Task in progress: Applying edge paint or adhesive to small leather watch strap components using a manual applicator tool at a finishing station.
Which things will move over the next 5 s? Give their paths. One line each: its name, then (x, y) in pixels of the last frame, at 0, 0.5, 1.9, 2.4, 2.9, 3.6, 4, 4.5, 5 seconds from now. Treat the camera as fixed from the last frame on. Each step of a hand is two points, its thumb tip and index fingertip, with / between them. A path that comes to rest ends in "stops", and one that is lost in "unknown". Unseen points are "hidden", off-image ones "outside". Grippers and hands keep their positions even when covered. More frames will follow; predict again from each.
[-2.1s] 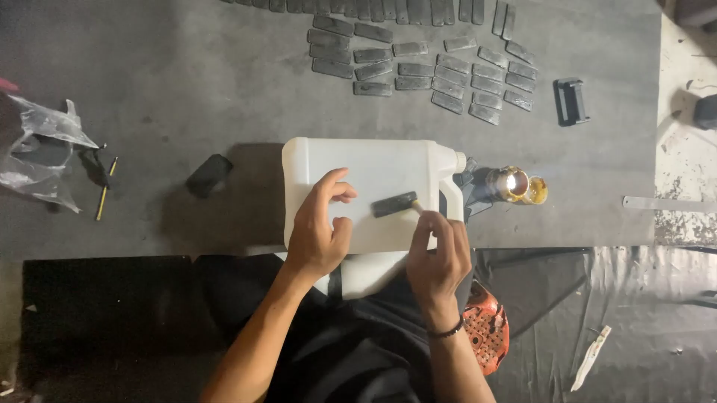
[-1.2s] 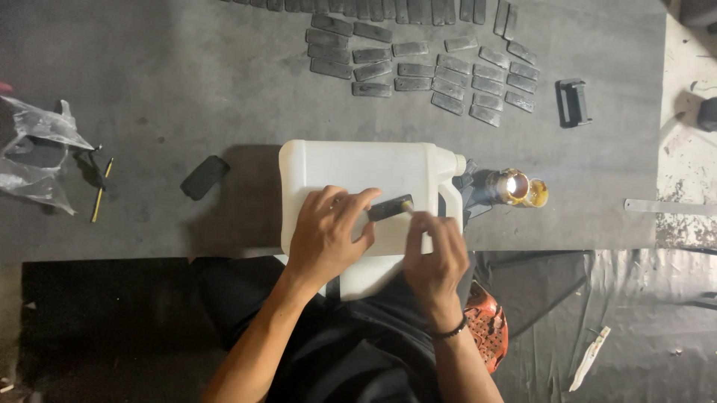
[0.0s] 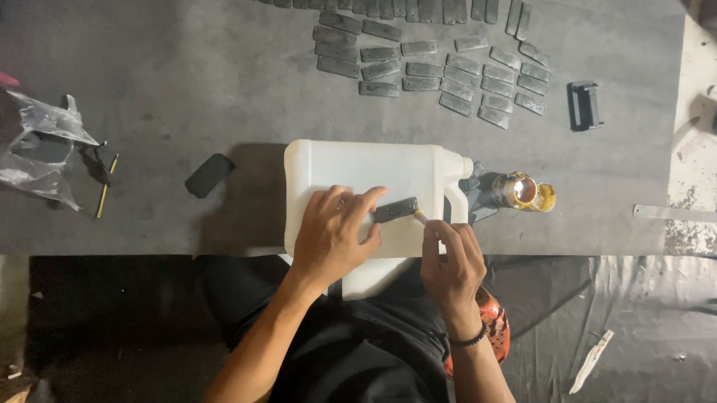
white applicator stick with yellow tip: (425, 222) (419, 220) (446, 224) (450, 217) (446, 211) (483, 216) (551, 233) (552, 226) (556, 230)
small black leather strip: (395, 209) (396, 211) (396, 213) (403, 215) (400, 209) (410, 180) (530, 122) (527, 116) (533, 113)
left hand: (374, 224)/(385, 194) (372, 226)/(384, 195) (329, 226)/(341, 187) (363, 255)/(365, 216) (379, 232)/(359, 200) (394, 185)/(378, 167) (528, 119)/(526, 108) (521, 106)/(529, 103) (531, 102)/(543, 97)
right hand: (433, 225)/(427, 222) (426, 227)/(420, 226) (459, 232)/(454, 229) (465, 226)/(460, 213) (463, 218)/(456, 207) (499, 223)/(493, 212) (562, 240)/(559, 235) (563, 231)/(559, 228) (567, 236)/(562, 231)

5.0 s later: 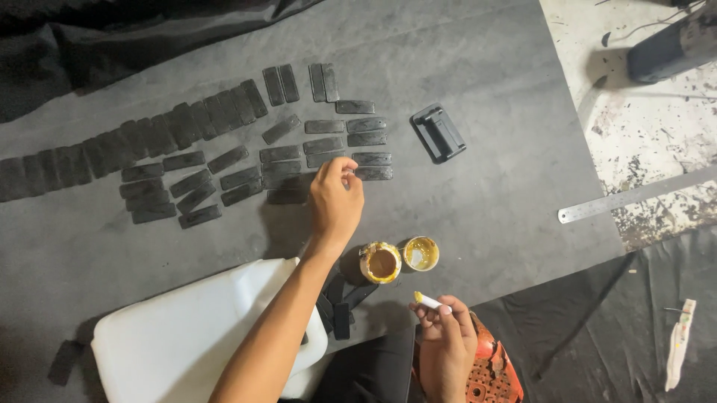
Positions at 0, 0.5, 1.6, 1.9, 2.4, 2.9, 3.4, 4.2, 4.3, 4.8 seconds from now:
white applicator stick with yellow tip: (431, 302) (352, 330) outside outside outside outside outside (393, 307) (387, 295) (386, 283)
small black leather strip: (65, 362) (65, 362) outside (162, 390) (186, 370) (173, 379) (177, 378) (189, 379) (192, 375) (198, 370)
left hand: (346, 178)/(354, 169) (190, 317)/(200, 327) outside outside (166, 395)/(156, 381) (157, 398)/(155, 384) (167, 394)/(148, 386) (162, 392)/(166, 382) (166, 387)/(169, 378) (169, 397)/(162, 379)
right hand: (444, 307)/(439, 300) (367, 336)/(362, 328) outside outside/(256, 401) outside outside outside (396, 312)/(398, 305) (391, 299)/(394, 293) (386, 280)/(387, 279)

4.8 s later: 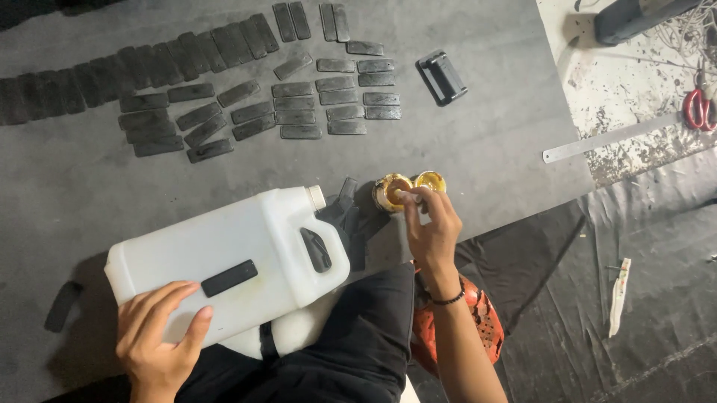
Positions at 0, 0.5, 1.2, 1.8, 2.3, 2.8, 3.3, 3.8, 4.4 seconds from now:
white applicator stick with yellow tip: (408, 197) (419, 211) (468, 220) (247, 288) (236, 284) (228, 293) (235, 278) (237, 280) (244, 284)
small black leather strip: (229, 279) (229, 279) (226, 281) (209, 292) (209, 290) (201, 294) (199, 296) (196, 299) (186, 302)
left hand: (205, 302)/(194, 288) (199, 306)/(196, 292) (199, 299)/(202, 290) (186, 309)/(184, 296) (197, 309)/(188, 293) stops
right hand: (407, 194)/(408, 193) (424, 213)/(427, 209) (485, 233)/(480, 221) (254, 291)/(261, 279) (246, 283)/(237, 284) (237, 300)/(228, 300) (244, 280)/(235, 277) (247, 282)/(237, 280) (253, 292)/(243, 292)

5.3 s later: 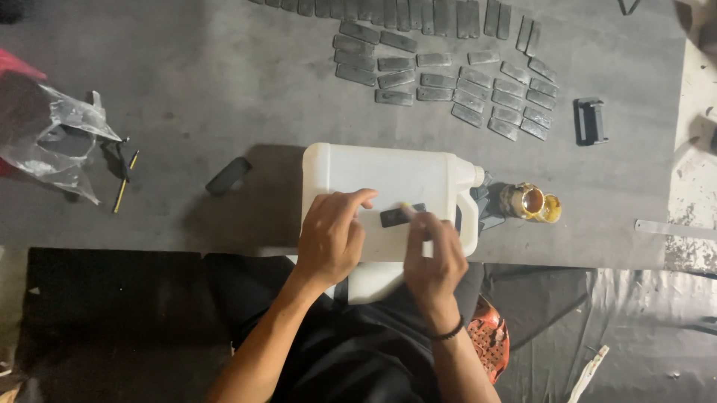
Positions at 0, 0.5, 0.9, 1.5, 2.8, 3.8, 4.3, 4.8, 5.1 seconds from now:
white applicator stick with yellow tip: (411, 215) (405, 215) (389, 223) (390, 230) (427, 210) (487, 240) (482, 231) stops
left hand: (350, 218)/(375, 192) (350, 216)/(371, 189) (350, 216)/(369, 187) (348, 217)/(367, 186) (346, 218)/(368, 185) (376, 230)/(381, 196) (402, 234)/(386, 196) (409, 225)/(393, 193) (414, 226)/(398, 195)
right hand: (422, 218)/(415, 217) (413, 220)/(408, 218) (398, 225)/(392, 226) (396, 239)/(393, 236) (436, 216)/(432, 213) (505, 248)/(500, 237) (499, 238)/(491, 227) stops

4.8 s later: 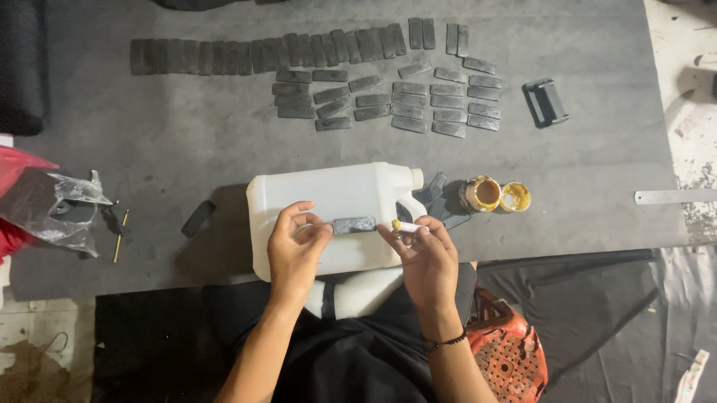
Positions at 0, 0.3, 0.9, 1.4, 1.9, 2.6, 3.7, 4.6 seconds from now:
white applicator stick with yellow tip: (409, 227) (414, 227) (470, 238) (531, 251) (527, 236) (532, 241) (463, 200) (299, 188)
small black leather strip: (354, 225) (357, 226) (401, 196) (487, 139) (485, 132) (489, 134) (533, 111) (493, 129)
left hand: (329, 231)/(313, 205) (335, 231)/(319, 206) (381, 197)/(366, 173) (477, 133)/(472, 117) (468, 126)/(472, 112) (464, 124)/(476, 111) (483, 206)/(478, 204) (303, 200)/(309, 197)
right hand: (423, 230)/(417, 221) (428, 229)/(421, 221) (483, 243)/(477, 234) (544, 256)/(536, 251) (538, 238)/(531, 235) (543, 244)/(536, 240) (471, 214)/(466, 205) (517, 156)/(501, 148)

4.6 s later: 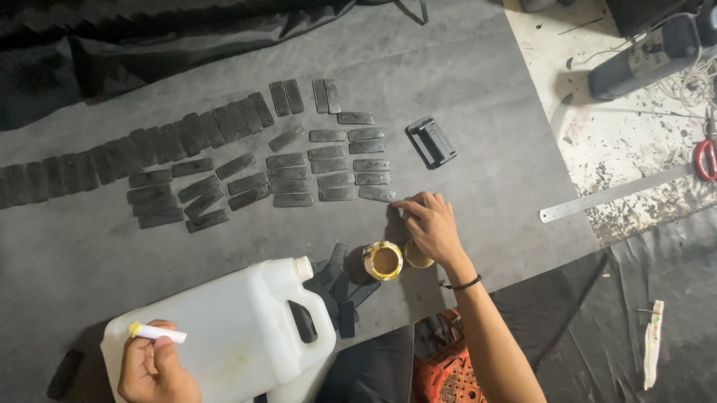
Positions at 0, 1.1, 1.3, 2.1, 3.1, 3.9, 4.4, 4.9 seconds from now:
white applicator stick with yellow tip: (158, 332) outside outside (203, 401) (329, 378) (402, 304) (394, 274) (388, 270)
small black leather strip: (65, 373) (65, 373) (65, 373) (66, 369) (203, 375) (213, 364) stops
left hand: (166, 345)/(175, 337) outside outside (60, 388)/(34, 385) outside/(167, 383) (179, 400)/(175, 370) (183, 390)/(178, 362) (180, 391)/(176, 362)
right hand: (411, 214)/(394, 207) outside/(239, 378) outside outside/(214, 392) (344, 380)/(343, 373) (407, 317)/(412, 303) (395, 274)/(401, 268) (385, 268)/(392, 268)

